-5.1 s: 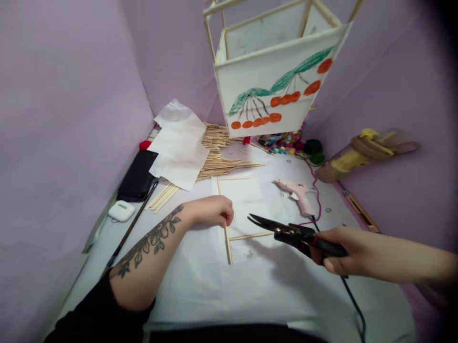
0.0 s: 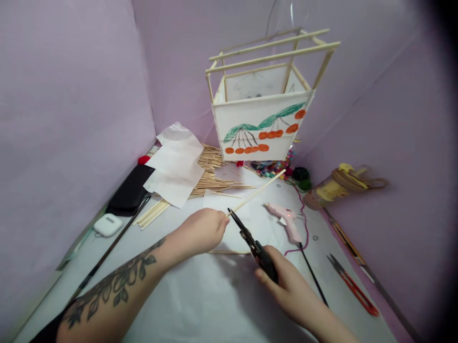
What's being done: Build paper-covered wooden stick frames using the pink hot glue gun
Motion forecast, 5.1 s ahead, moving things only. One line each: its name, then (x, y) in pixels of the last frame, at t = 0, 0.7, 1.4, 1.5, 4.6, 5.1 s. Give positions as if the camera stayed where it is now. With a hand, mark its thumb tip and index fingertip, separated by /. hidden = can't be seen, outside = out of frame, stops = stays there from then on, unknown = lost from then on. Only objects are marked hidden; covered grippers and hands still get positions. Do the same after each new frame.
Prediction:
black pruning shears: (254, 246) (252, 237) (243, 222) (243, 221) hidden (346, 250)
wooden stick: (254, 194) (245, 191) (234, 183) (234, 183) hidden (233, 198)
left hand: (227, 220)/(221, 235) (225, 218)/(220, 230) (218, 209)/(214, 218) (218, 208)/(214, 218) unknown
right hand: (256, 270)/(254, 263) (256, 260)/(256, 256) (249, 242)/(250, 238) (249, 241)/(250, 238) (229, 178)/(224, 177) (253, 206)/(247, 208)

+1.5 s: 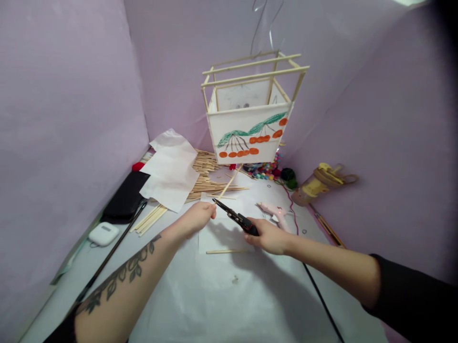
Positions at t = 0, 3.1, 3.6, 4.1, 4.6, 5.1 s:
black pruning shears: (240, 220) hidden (331, 240) stops
wooden stick: (230, 184) hidden (229, 198) (229, 254) (249, 259) (243, 233)
short wooden stick: (230, 252) (230, 252) (230, 252) (230, 252) (250, 255) (249, 249)
small flat white paper sheet: (224, 232) (224, 232) (224, 232) (224, 232) (238, 232) (240, 227)
right hand: (246, 238)/(247, 235) (223, 181)/(219, 180) (248, 205)/(242, 208) (247, 253)/(241, 255) (263, 253)/(265, 257) (252, 250)/(247, 260)

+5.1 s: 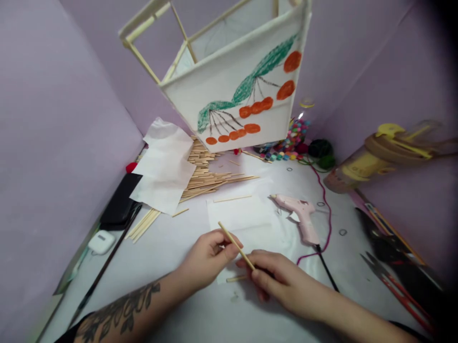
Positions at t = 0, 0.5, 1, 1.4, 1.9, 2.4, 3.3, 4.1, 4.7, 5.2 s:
wooden stick: (238, 248) (218, 243) (220, 240) (218, 238) (219, 240) (219, 242) (218, 240) (221, 240) (221, 241) (224, 251)
short wooden stick: (240, 278) (240, 278) (237, 276) (236, 276) (233, 280) (231, 281) (230, 279) (238, 279) (240, 279) (253, 279)
left hand: (243, 248)/(241, 251) (220, 219)/(213, 230) (217, 219)/(210, 232) (214, 215)/(209, 225) (227, 259)/(229, 215) (228, 257)/(228, 213) (227, 249)/(225, 208) (231, 249)/(223, 216) (226, 240)/(221, 211) (226, 251)/(215, 209)
right hand: (249, 272)/(243, 284) (248, 269)/(238, 267) (247, 273)/(236, 268) (248, 272)/(236, 268) (249, 283)/(232, 276) (249, 285)/(231, 280) (248, 290)/(231, 275) (249, 287)/(232, 265) (246, 271)/(244, 228) (246, 265)/(243, 229)

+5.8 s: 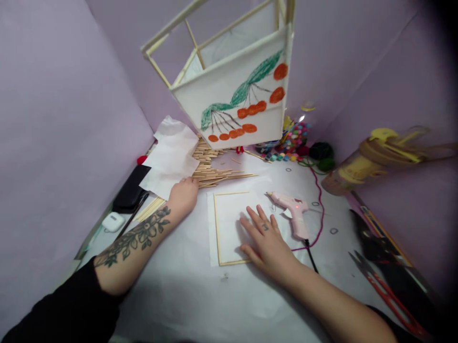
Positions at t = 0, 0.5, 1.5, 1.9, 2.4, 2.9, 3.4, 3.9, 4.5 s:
long wooden stick: hidden (258, 225) (260, 231) (274, 241) (266, 236) (264, 235) (263, 233) (262, 233) (248, 240)
short wooden stick: (236, 262) (236, 262) (236, 262) (236, 262) (236, 262) (236, 262) (253, 256) (250, 257) (229, 264)
small flat white paper sheet: (233, 225) (233, 225) (233, 225) (233, 225) (233, 225) (233, 225) (235, 219) (233, 219) (223, 223)
left hand: (193, 187)/(195, 188) (238, 231)/(241, 231) (211, 210)/(217, 206) (236, 261)/(238, 220) (236, 264)/(239, 224) (236, 265)/(240, 225) (246, 300)/(253, 259) (245, 299)/(252, 261) (222, 289)/(225, 274)
right hand: (246, 243)/(240, 221) (305, 213)/(265, 219) (276, 228)/(273, 233) (269, 243)/(278, 244) (265, 240)/(269, 239) (263, 237)/(267, 239) (263, 236)/(267, 240) (262, 234)/(267, 240) (250, 237)/(255, 249)

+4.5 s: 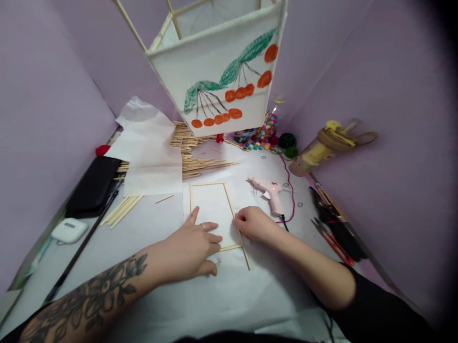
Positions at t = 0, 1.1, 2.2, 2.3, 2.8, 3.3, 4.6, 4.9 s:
wooden stick: (191, 205) (191, 205) (191, 205) (191, 205) (191, 205) (188, 223) stops
left hand: (218, 275)/(219, 260) (220, 259)/(214, 259) (212, 258)/(210, 259) (212, 257)/(211, 259) (217, 259)/(211, 261) (186, 224)/(188, 209) (196, 231)/(189, 201) (198, 238)/(190, 202)
right hand: (237, 222)/(243, 232) (245, 229)/(249, 235) (234, 226)/(239, 232) (234, 226)/(239, 232) (233, 227)/(237, 229) (231, 226)/(236, 229) stops

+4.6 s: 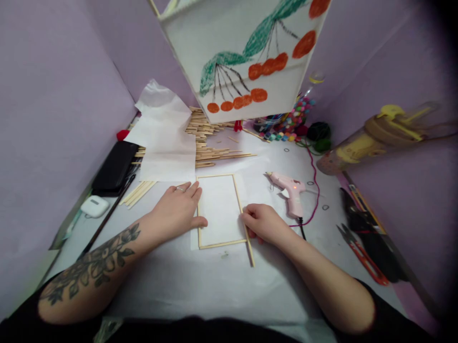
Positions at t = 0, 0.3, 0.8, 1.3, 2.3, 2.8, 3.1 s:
wooden stick: (198, 212) (198, 212) (198, 213) (198, 214) (199, 188) stops
left hand: (205, 221)/(200, 190) (206, 227)/(201, 191) (205, 228)/(202, 193) (200, 232)/(202, 193) (225, 238)/(226, 200) (235, 246)/(237, 209) (240, 239)/(245, 203)

